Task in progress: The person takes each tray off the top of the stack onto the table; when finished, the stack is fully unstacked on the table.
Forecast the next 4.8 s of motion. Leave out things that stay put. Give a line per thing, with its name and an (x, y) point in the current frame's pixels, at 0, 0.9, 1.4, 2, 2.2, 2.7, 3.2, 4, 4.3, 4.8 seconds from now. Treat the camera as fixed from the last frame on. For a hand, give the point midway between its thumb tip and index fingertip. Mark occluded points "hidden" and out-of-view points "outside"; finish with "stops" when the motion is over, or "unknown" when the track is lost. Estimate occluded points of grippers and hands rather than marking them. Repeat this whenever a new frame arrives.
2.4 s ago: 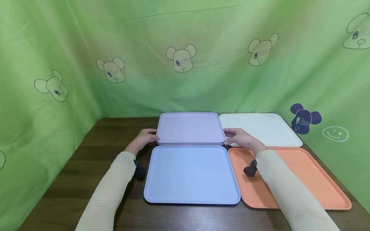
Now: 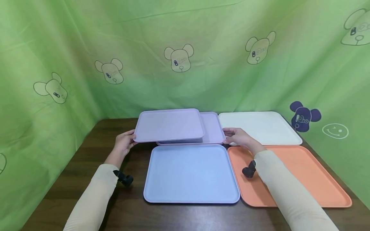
lavender plastic tray: (169, 124) (137, 126) (123, 132) (123, 135) (123, 135) (123, 134) (126, 132) stops
left hand: (145, 133) (113, 139) (99, 146) (98, 146) (98, 146) (98, 145) (102, 142) (104, 144) stops

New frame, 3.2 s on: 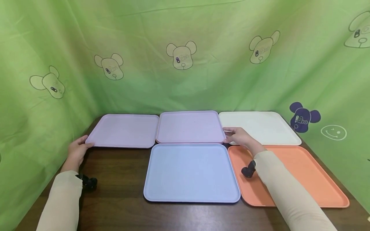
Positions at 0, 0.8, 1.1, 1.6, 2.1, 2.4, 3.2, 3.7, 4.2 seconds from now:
left hand: (101, 139) (103, 142) (104, 141) (104, 141) (103, 136) (108, 131) (153, 128) (169, 131) (169, 134)

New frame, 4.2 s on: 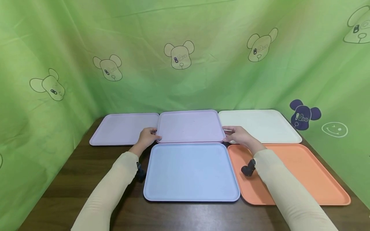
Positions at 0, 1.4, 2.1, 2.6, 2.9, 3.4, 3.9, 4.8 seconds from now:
lavender plastic tray: (190, 125) (190, 125) (190, 125) (190, 124) (189, 124) (187, 124) (181, 126) (155, 126)
left hand: (169, 134) (167, 133) (167, 132) (166, 130) (167, 129) (164, 128) (156, 129) (126, 135)

